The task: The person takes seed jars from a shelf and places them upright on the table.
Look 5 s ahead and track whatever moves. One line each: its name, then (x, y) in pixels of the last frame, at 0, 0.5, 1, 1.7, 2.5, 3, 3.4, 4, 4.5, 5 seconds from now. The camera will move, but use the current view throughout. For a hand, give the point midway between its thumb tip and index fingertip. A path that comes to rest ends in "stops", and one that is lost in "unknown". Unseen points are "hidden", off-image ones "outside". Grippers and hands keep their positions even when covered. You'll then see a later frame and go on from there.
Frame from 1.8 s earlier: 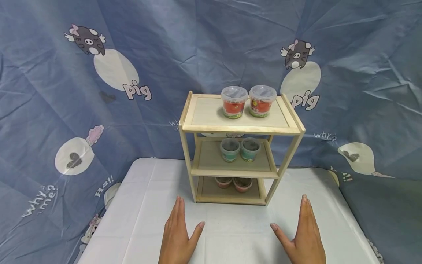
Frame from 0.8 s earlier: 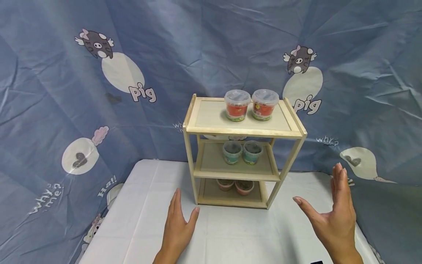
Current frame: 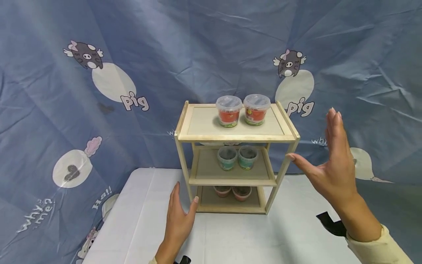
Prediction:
clear seed jar with red label: (256, 110) (256, 110) (256, 110) (256, 110) (256, 109) (260, 108) (275, 99) (296, 114) (309, 152) (314, 182)
left hand: (183, 189) (184, 183) (185, 179) (187, 174) stops
right hand: (309, 135) (293, 100) (272, 90) (253, 101) (251, 101) (254, 100) (270, 92) (293, 108) (306, 148) (308, 180)

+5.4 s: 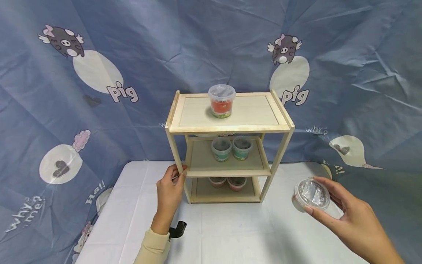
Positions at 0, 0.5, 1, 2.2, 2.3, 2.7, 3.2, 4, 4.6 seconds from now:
clear seed jar with red label: (311, 196) (314, 223) (313, 236) (311, 245) (311, 245) (310, 245) stops
right hand: (305, 192) (307, 219) (309, 232) (310, 243) (309, 243) (308, 243) (308, 223) (305, 200) (317, 171)

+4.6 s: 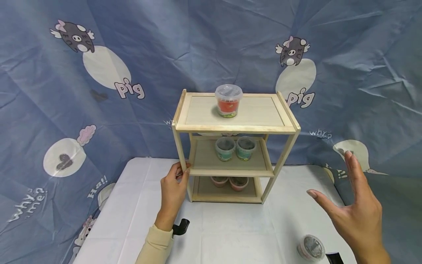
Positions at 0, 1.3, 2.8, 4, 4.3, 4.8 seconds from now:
right hand: (322, 174) (292, 116) (240, 105) (231, 98) stops

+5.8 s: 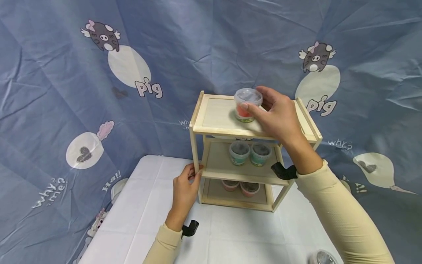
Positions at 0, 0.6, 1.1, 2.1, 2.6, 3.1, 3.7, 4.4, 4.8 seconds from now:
clear seed jar with red label: (248, 105) (252, 100) (258, 101) (297, 125) (312, 146) (322, 171) (317, 206) (309, 220) (305, 231)
right hand: (246, 97) (251, 93) (257, 97) (299, 123) (317, 146) (326, 173) (321, 204) (311, 217) (305, 226)

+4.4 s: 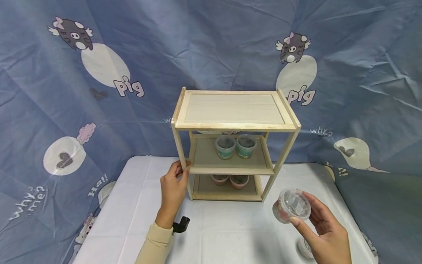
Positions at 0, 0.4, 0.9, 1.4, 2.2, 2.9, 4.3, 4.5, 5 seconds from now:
clear seed jar with red label: (291, 206) (289, 217) (286, 225) (288, 231) (289, 239) (287, 241) (285, 242) (287, 243) (289, 245)
right hand: (293, 203) (289, 211) (286, 219) (288, 229) (286, 239) (284, 242) (282, 243) (284, 244) (285, 246)

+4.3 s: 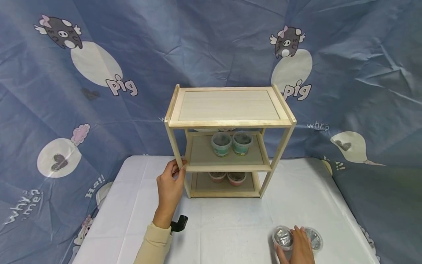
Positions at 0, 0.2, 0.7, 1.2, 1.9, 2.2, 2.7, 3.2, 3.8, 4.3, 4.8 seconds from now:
right hand: (280, 238) (282, 240) (283, 241) (282, 242) (281, 241) (280, 236) (276, 227) (260, 207) (254, 182) (254, 162) (247, 148)

